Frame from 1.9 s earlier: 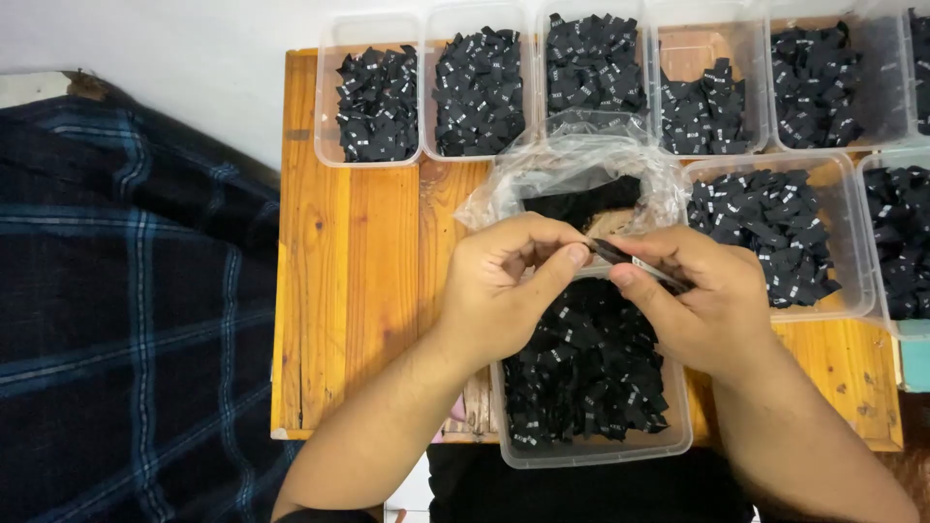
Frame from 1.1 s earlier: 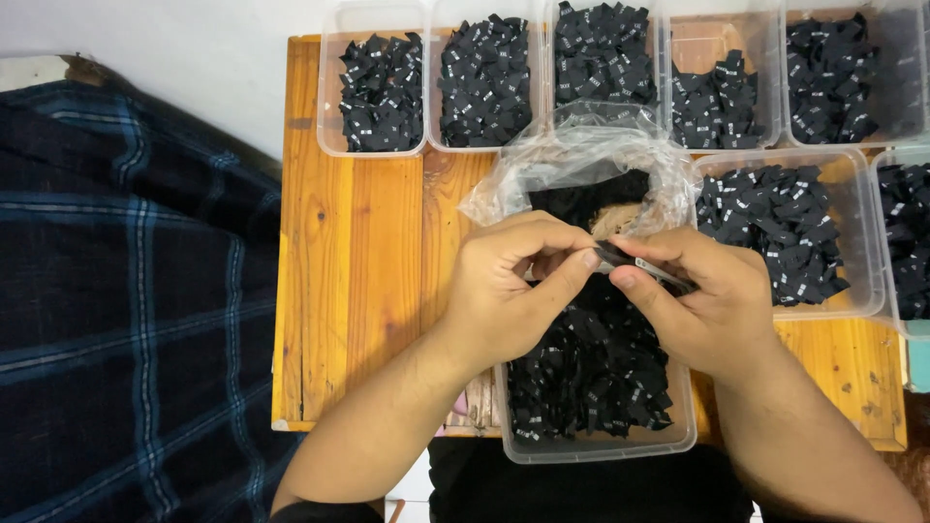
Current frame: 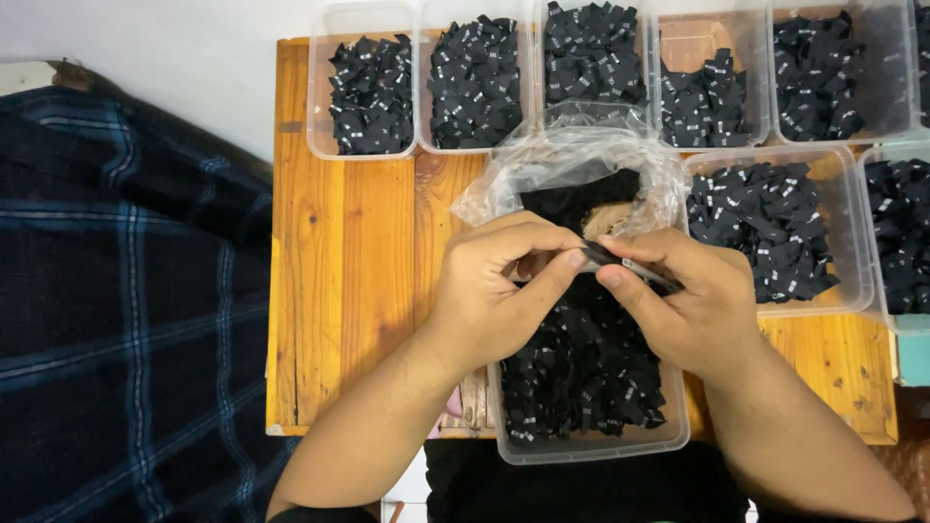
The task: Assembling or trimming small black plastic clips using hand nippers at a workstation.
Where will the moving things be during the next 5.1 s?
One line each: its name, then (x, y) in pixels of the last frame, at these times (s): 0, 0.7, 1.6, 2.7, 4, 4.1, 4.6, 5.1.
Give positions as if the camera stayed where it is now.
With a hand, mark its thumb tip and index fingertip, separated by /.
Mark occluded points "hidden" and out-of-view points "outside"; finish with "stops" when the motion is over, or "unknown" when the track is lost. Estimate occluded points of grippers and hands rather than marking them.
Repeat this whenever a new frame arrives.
black metal thread snips: (629, 264) (627, 264) (662, 247) (635, 275) (658, 256) (657, 256) (656, 256) (621, 254)
small black label tag: (583, 247) (582, 244) (564, 224) (591, 265) (599, 258) (598, 256) (598, 258) (568, 251)
left hand: (578, 251)/(583, 259) (577, 247)/(584, 256) (563, 235)/(572, 210) (595, 272)/(616, 240) (592, 264)/(594, 259) (589, 263)/(591, 258) (598, 267)/(601, 251) (564, 252)/(562, 259)
right hand: (606, 274)/(610, 245) (602, 254)/(601, 245) (631, 241)/(634, 216) (603, 281)/(599, 275) (616, 257)/(617, 259) (615, 256)/(618, 257) (617, 255)/(618, 258) (634, 271)/(604, 239)

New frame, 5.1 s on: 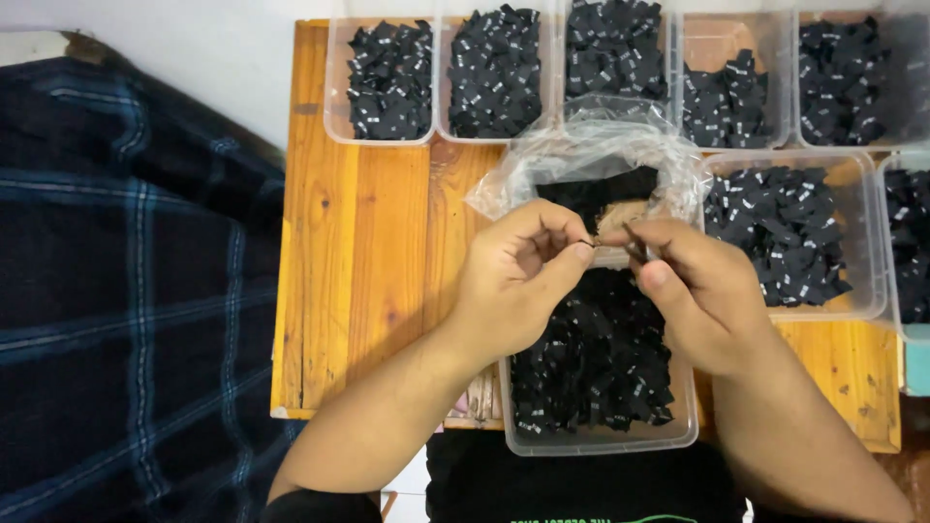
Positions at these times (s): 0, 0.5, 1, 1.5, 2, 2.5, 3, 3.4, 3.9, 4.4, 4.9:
black metal thread snips: (639, 248) (619, 264) (622, 269) (621, 268) (623, 264) (622, 264) (622, 260) (624, 256) (672, 244) (719, 236) outside
small black label tag: (589, 243) (583, 248) (585, 250) (584, 248) (587, 246) (585, 245) (586, 243) (590, 237) (602, 242) (638, 237) hidden
left hand: (585, 243)/(583, 251) (578, 245)/(578, 253) (585, 246)/(587, 245) (585, 245)/(587, 244) (591, 245)/(592, 242) (588, 245)/(589, 242) (586, 240)/(587, 240) (589, 237)/(593, 229) (583, 239)/(608, 218) (604, 252)/(627, 221) (603, 292)/(626, 267)
right hand: (652, 266)/(622, 234) (616, 279)/(605, 257) (609, 278)/(602, 258) (612, 273)/(600, 262) (612, 270)/(602, 257) (613, 269)/(600, 258) (612, 265)/(599, 254) (616, 260)/(603, 250) (631, 243)/(623, 226) (667, 228)/(666, 230) outside

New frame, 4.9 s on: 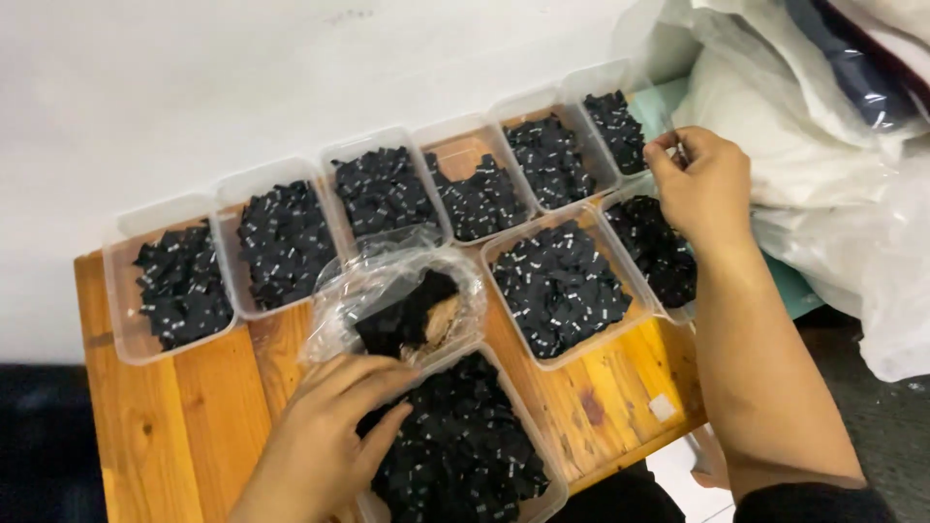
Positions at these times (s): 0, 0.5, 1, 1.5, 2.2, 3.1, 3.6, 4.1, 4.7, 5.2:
black metal thread snips: (680, 151) (645, 141) (520, 329) (472, 357) (477, 369) (437, 360) (450, 350) (447, 350) (401, 373) (395, 376)
small black label tag: hidden hidden hidden hidden (394, 431) (369, 385) (378, 373) (384, 378) (358, 376) (355, 380)
left hand: (411, 407)/(422, 376) (387, 389)/(400, 362) (364, 377)/(380, 382) (397, 447)/(401, 442) (398, 433)/(399, 432) (345, 382)/(373, 374) (365, 390)/(356, 385) (376, 397)/(372, 381) (353, 390)/(359, 380) (351, 393)/(359, 382)
right hand: (651, 149)/(654, 156) (629, 135)/(631, 156) (515, 329)/(478, 319) (438, 347)/(420, 343) (434, 382)/(417, 367) (387, 376)/(373, 372) (406, 372)/(402, 364) (404, 370)/(404, 374) (401, 394)/(408, 401) (401, 392)/(411, 404)

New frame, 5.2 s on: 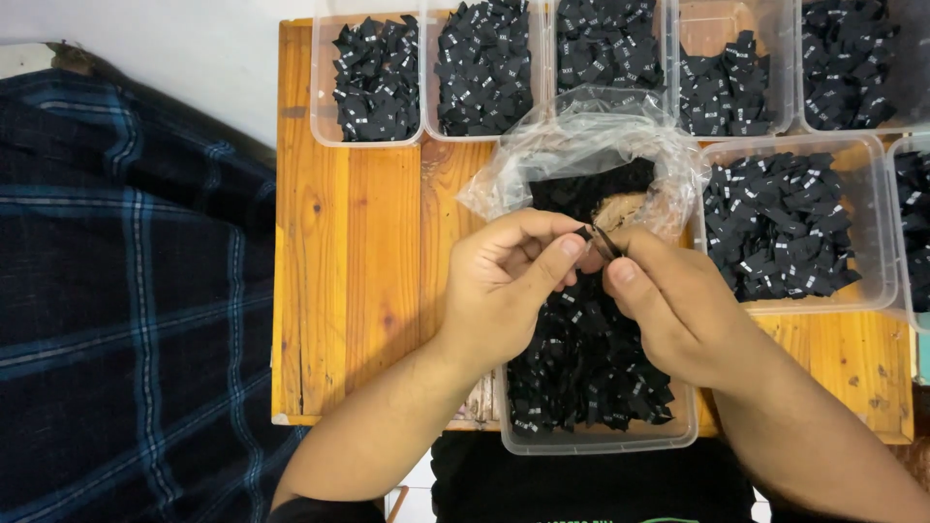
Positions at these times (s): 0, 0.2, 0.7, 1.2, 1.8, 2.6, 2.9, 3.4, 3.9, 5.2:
black metal thread snips: (609, 248) (603, 250) (603, 255) (601, 256) (600, 256) (599, 253) (597, 252) (594, 245) (632, 217) (597, 249)
left hand: (575, 244)/(584, 237) (576, 247)/(581, 242) (583, 254)/(586, 249) (583, 259)/(586, 256) (584, 258)/(586, 256) (580, 250)/(587, 250) (582, 253)/(589, 253) (579, 245)/(585, 246) (574, 239)/(580, 229) (579, 245)/(584, 238)
right hand: (618, 267)/(605, 284) (613, 272)/(600, 282) (612, 274)/(603, 290) (607, 274)/(617, 300) (608, 275)/(621, 300) (610, 263)/(602, 296) (612, 261)/(602, 296) (608, 252)/(604, 291) (649, 220)/(620, 276) (605, 259)/(603, 290)

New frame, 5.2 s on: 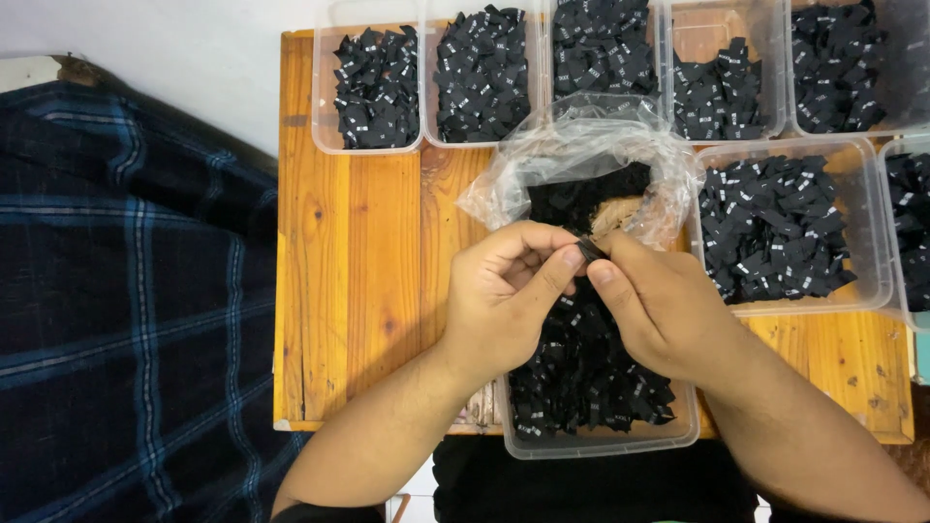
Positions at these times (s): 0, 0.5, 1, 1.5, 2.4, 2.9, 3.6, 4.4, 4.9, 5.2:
black metal thread snips: (593, 253) (625, 235) (664, 250) (666, 249) (657, 262) (667, 249) (669, 249) stops
small black label tag: (580, 244) (588, 247) (595, 242) (592, 250) (573, 240) (580, 244) (588, 253) (588, 240) (594, 247) (601, 254)
left hand: (575, 249)/(580, 242) (580, 245)/(588, 236) (586, 253)/(586, 221) (596, 267)/(593, 228) (576, 252)/(575, 221) (579, 252)/(567, 241) (602, 264)/(599, 238) (571, 244)/(576, 232) (592, 251)/(589, 239) (591, 261)/(595, 239)
right hand: (601, 262)/(600, 293) (635, 244)/(605, 273) (612, 259)/(614, 246) (607, 250)/(607, 245) (597, 275)/(592, 247) (611, 260)/(603, 237) (610, 257)/(612, 247) (614, 248)/(612, 234) (611, 251)/(611, 235) (610, 252)/(612, 244)

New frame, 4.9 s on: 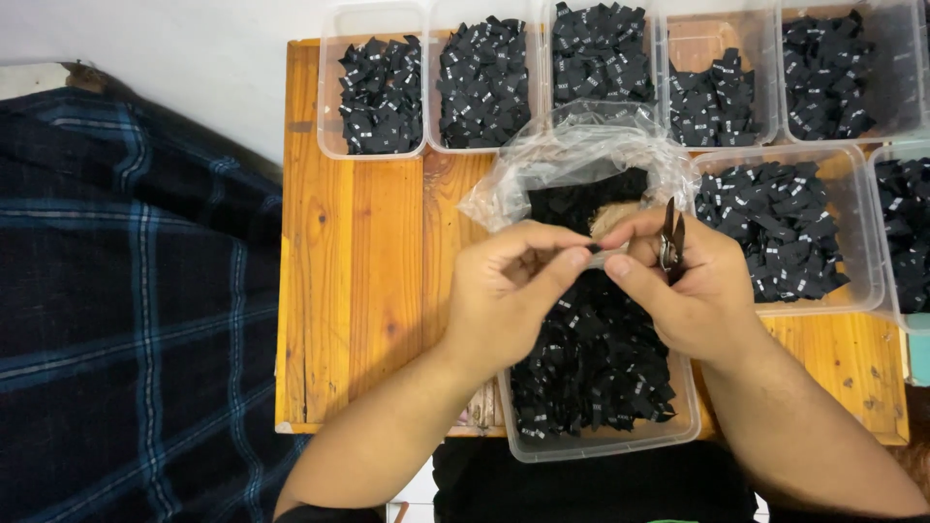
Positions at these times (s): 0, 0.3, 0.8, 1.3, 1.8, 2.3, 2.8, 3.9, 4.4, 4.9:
black metal thread snips: (670, 248) (672, 248) (798, 210) outside outside (590, 313) (582, 307) (668, 239) stops
small black label tag: (594, 248) (601, 256) (689, 220) hidden hidden hidden hidden hidden hidden hidden
left hand: (592, 251)/(589, 240) (592, 261)/(595, 240) (579, 246)/(588, 241) (525, 205)/(535, 199) (527, 183)/(533, 183) (512, 193)/(520, 190) (515, 191)/(523, 189) (575, 260)/(572, 217) (571, 260)/(577, 221) (578, 257)/(580, 242)
right hand: (611, 253)/(610, 237) (610, 253)/(612, 246) (722, 211)/(731, 205) outside (901, 119)/(914, 88) (615, 325)/(578, 288) (607, 311)/(612, 306) (604, 245)/(601, 235) stops

